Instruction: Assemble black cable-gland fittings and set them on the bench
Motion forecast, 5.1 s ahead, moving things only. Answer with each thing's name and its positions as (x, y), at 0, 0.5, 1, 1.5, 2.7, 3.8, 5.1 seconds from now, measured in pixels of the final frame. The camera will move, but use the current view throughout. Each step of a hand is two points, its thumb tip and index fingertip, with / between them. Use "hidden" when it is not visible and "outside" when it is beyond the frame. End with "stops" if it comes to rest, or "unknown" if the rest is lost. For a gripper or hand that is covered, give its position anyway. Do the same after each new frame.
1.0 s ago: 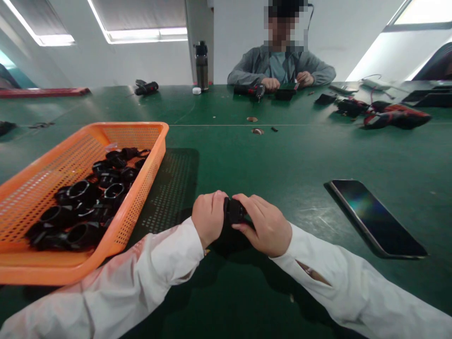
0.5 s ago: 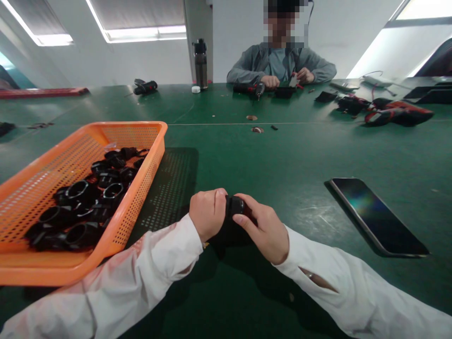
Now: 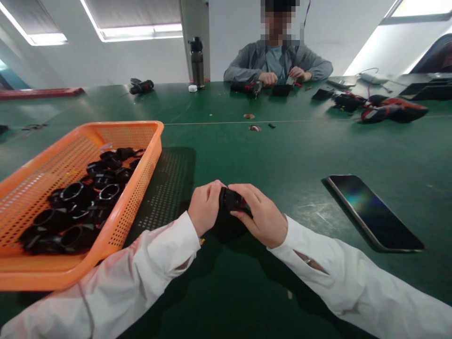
right hand: (233, 205)/(226, 191) (228, 216)/(226, 193) (234, 200)/(232, 194) (232, 201)/(228, 190) (232, 203)/(230, 195) (229, 213)/(225, 190) (231, 203)/(224, 187)

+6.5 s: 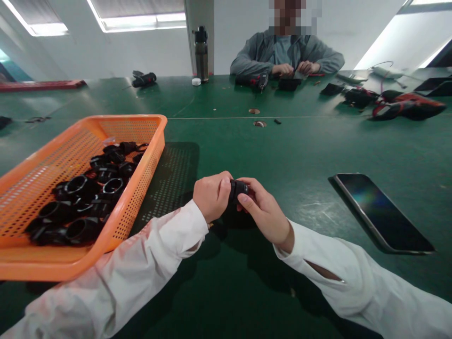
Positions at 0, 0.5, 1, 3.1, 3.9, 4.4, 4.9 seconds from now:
black cable-gland fitting: (238, 191) (280, 158) (300, 149) stops
black threaded gland body: hidden hidden hidden (94, 163) (173, 187) (230, 204) (222, 192)
black gland cap nut: hidden hidden hidden hidden hidden (240, 206) (246, 184)
left hand: (226, 178)/(232, 190) (233, 199)/(239, 183) (242, 227)/(254, 208) (113, 143)/(85, 158) unknown
right hand: (234, 195)/(233, 185) (276, 159)/(276, 146) (291, 150)/(300, 144) (269, 167)/(262, 167) (269, 167)/(263, 167) (255, 184)/(240, 183) (244, 199)/(238, 175)

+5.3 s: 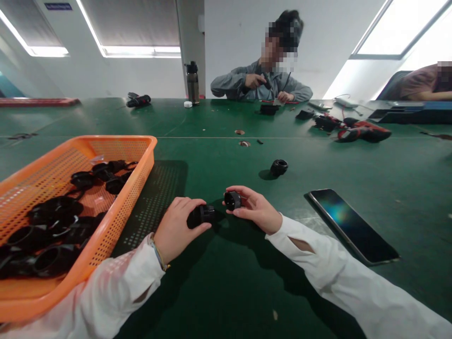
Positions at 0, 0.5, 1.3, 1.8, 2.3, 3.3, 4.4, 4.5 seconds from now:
black threaded gland body: (202, 216) (203, 217) (210, 218) stops
black gland cap nut: (232, 200) (238, 202) (227, 216) stops
left hand: (207, 222)/(205, 208) (198, 222)/(208, 205) (206, 223)/(212, 208) (208, 224)/(216, 208) (209, 222)/(211, 209) stops
right hand: (231, 215)/(226, 192) (233, 212)/(228, 196) (223, 229)/(219, 209) (221, 231)/(218, 209) (225, 231)/(220, 205) (226, 229)/(222, 208) (230, 225)/(224, 210) (229, 225)/(224, 210)

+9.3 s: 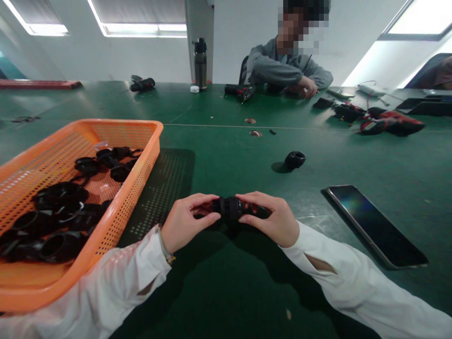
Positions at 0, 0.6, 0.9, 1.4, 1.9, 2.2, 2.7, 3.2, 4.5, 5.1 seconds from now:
left hand: (220, 216)/(221, 201) (219, 216)/(221, 202) (220, 216)/(221, 201) (219, 216)/(221, 202) (219, 216)/(221, 201) (219, 216)/(220, 201) (219, 216)/(220, 201) (219, 215)/(212, 200) (217, 214)/(215, 220) (221, 218)/(219, 214)

